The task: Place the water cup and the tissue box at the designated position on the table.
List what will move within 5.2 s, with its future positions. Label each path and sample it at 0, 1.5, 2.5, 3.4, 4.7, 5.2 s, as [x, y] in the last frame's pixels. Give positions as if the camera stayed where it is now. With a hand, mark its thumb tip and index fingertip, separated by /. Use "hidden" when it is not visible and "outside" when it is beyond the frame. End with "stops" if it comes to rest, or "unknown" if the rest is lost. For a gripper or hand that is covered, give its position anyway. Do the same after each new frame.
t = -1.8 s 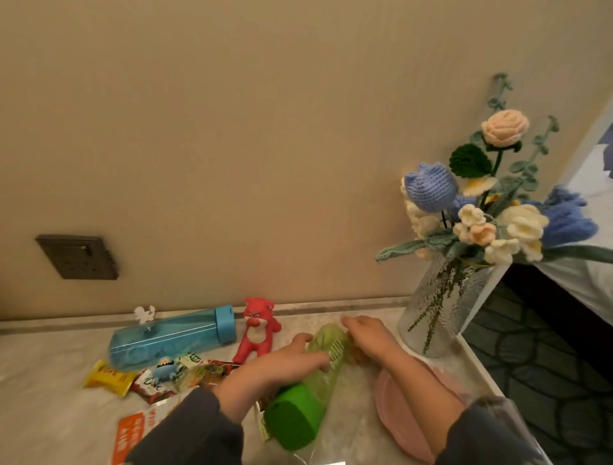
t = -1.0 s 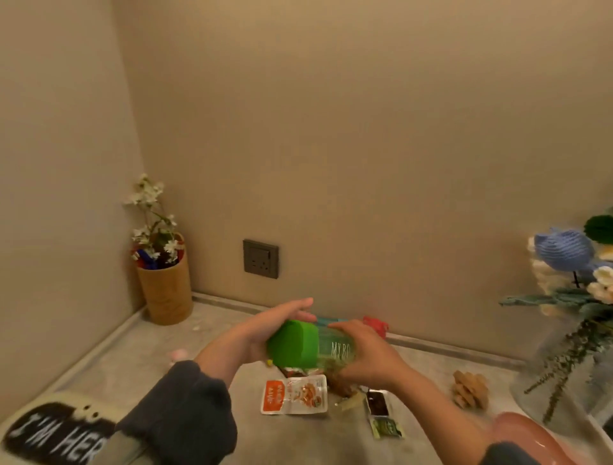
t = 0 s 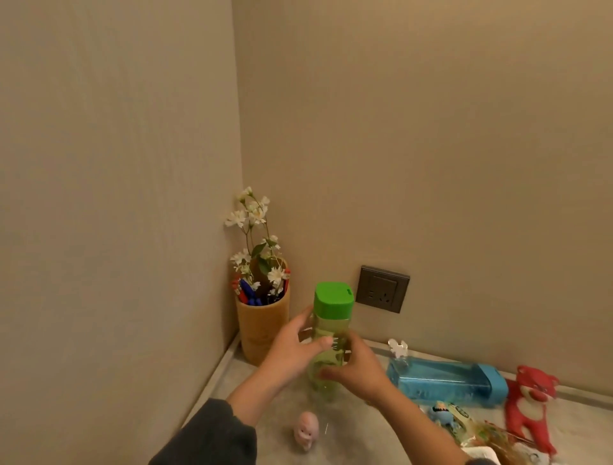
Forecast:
green water bottle: [330, 336] [305, 313] stops
clear water bottle with black lid: outside outside outside outside [554, 415] [435, 385]
left hand: [332, 337]/[317, 304] [291, 356]/[292, 343] outside outside outside/[610, 411] [508, 440]/[445, 368]
right hand: [319, 376]/[330, 337] [292, 349]/[319, 312] outside outside outside [497, 410]/[504, 368]

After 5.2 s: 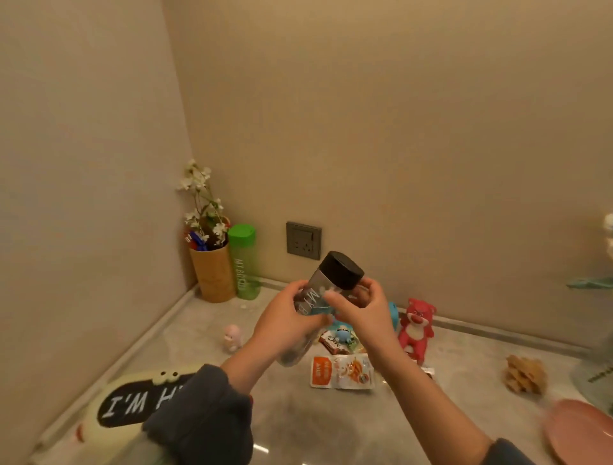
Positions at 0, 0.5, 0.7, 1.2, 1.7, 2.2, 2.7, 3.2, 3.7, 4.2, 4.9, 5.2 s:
clear water bottle with black lid: [319, 299] [274, 275] [261, 270] [264, 261] stops
blue water bottle: [392, 315] [392, 315] [392, 315] [392, 315] [392, 315] [392, 315] [357, 319] [352, 321] [335, 283] [328, 255] [331, 257] [313, 267]
small orange figurine with white back: [323, 291] [323, 291] [323, 291] [323, 291] [323, 291] [323, 291] [323, 291] [323, 291] [320, 296] [317, 301] [334, 323] [329, 327]
left hand: [333, 316]/[310, 277] [281, 280]/[268, 256] [255, 279]/[253, 257] [253, 281]/[249, 268] [256, 284]/[253, 270] [283, 288]/[286, 285] [343, 313]/[338, 290] [339, 319]/[341, 290] [321, 292]/[315, 269] [311, 296]/[299, 280] [331, 331]/[333, 311] [315, 315]/[312, 307]
right hand: [324, 295]/[349, 276] [269, 274]/[287, 260] [255, 272]/[273, 259] [260, 267]/[274, 250] [263, 268]/[277, 252] [311, 279]/[321, 268] [368, 306]/[368, 290] [363, 320]/[362, 295] [331, 278]/[358, 264] [308, 262]/[332, 241] [313, 264]/[335, 246] [300, 278]/[317, 257]

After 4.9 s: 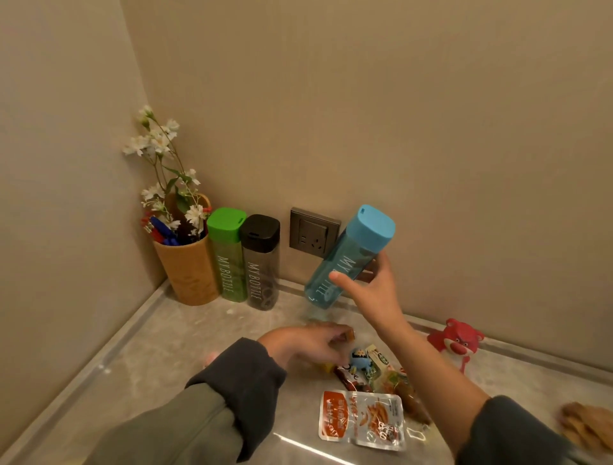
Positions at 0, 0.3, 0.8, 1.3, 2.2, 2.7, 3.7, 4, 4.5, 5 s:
blue water bottle: [349, 257] [323, 269] [295, 269] stops
cream "I'M HERE" tissue box: [201, 455] [201, 455] [201, 455] [201, 455] [201, 455] [201, 455] outside outside outside [294, 464]
small orange figurine with white back: [345, 337] [395, 464] stops
yellow snack packet: [316, 353] [316, 353] [316, 353] [316, 353] [360, 424] outside outside stops
orange and white snack pouch: [362, 419] [362, 419] [362, 419] [362, 419] outside outside stops
left hand: [347, 360]/[347, 326] [327, 340]/[321, 320] [293, 322]/[294, 309] [294, 321]/[295, 313] [361, 433]/[365, 400] outside/[387, 463] outside outside outside outside/[244, 440]
right hand: [330, 275]/[358, 248] [309, 293]/[332, 260] [284, 292]/[308, 260] [296, 291]/[319, 259] [376, 412]/[366, 389] outside/[387, 446] [227, 461]/[207, 455] outside outside outside/[358, 421]

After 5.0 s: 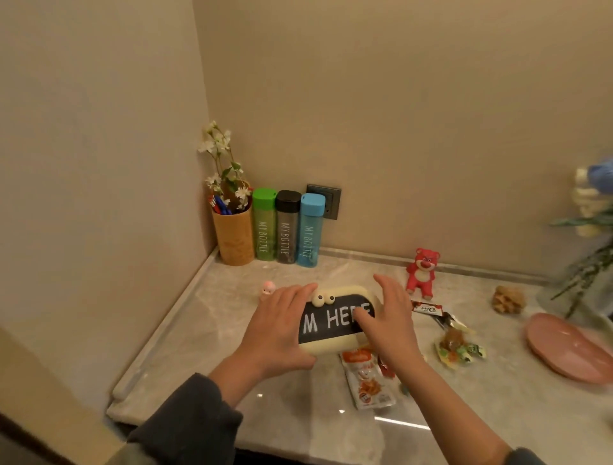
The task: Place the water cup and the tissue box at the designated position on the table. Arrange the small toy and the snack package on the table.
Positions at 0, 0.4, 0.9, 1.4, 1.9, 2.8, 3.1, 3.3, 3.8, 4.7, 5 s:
cream "I'M HERE" tissue box: [337, 319] [379, 305] [367, 269] [365, 254] [367, 254] [366, 259] stops
small pink pig figurine: [267, 290] [267, 290] [267, 290] [267, 290] [267, 290] [294, 299] [303, 302] [330, 300] [364, 310] [346, 243] [340, 227]
small orange figurine with white back: [395, 329] [395, 329] [395, 329] [395, 329] [395, 329] [395, 329] [395, 329] [393, 328] [388, 326] [367, 231] [358, 218]
left hand: [321, 356]/[316, 281] [367, 327]/[366, 266] [352, 281]/[350, 243] [351, 281]/[345, 242] [354, 279]/[345, 241] [280, 299]/[290, 286] [311, 301]/[313, 290] [341, 294]/[341, 293] [377, 312]/[377, 310] [369, 239]/[365, 237] [358, 224]/[353, 211]
right hand: [354, 306]/[372, 273] [362, 295]/[360, 279] [365, 274]/[368, 255] [361, 268]/[354, 245] [363, 266]/[357, 241] [327, 298]/[327, 271] [345, 308]/[344, 285] [371, 313]/[372, 291] [398, 325]/[398, 316] [369, 237]/[365, 237] [360, 220]/[360, 219]

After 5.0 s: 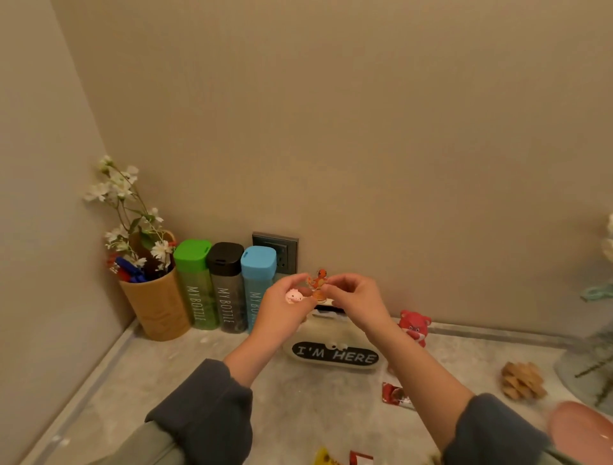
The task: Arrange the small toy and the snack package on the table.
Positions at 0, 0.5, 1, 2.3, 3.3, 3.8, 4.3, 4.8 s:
small pink pig figurine: [294, 297] [292, 307] [291, 308] outside outside [369, 456] [338, 344] [344, 314]
small blue figurine: outside outside outside outside outside [382, 376] [370, 322] [368, 292]
left hand: [318, 296]/[311, 275] [310, 312]/[295, 273] [309, 313]/[293, 273] outside outside [381, 385]/[372, 384] [359, 330]/[358, 325] [363, 308]/[347, 283]
right hand: [322, 287]/[322, 285] [314, 286]/[314, 286] [312, 291]/[316, 286] outside outside [385, 389]/[378, 363] [364, 332]/[368, 318] [364, 298]/[366, 286]

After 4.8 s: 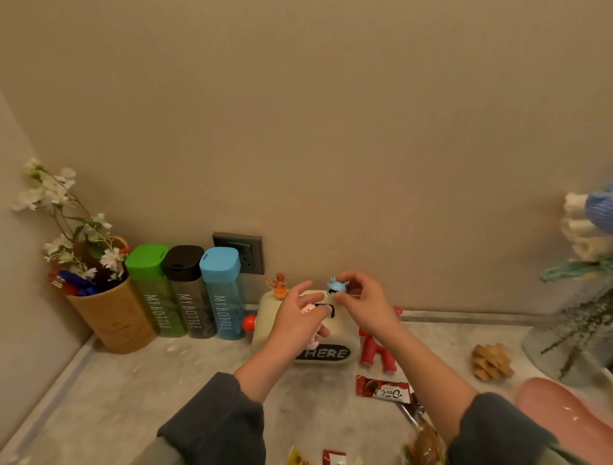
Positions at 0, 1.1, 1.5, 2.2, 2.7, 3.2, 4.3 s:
small pink pig figurine: [309, 314] [309, 315] [323, 326] [331, 331] [346, 356] [406, 396] [424, 327]
red-pink bear toy: [378, 345] [378, 345] [378, 345] [380, 330] [377, 324] stops
left hand: [330, 305]/[314, 280] [330, 310]/[313, 285] [340, 325]/[341, 316] [346, 332]/[349, 322] [350, 322]/[352, 314] [405, 366]/[408, 344] [402, 352]/[395, 335]
right hand: [334, 293]/[335, 281] [339, 300]/[334, 274] [377, 309]/[384, 285] [376, 321]/[375, 295] [374, 326]/[372, 313] [394, 404]/[394, 370] [409, 337]/[408, 323]

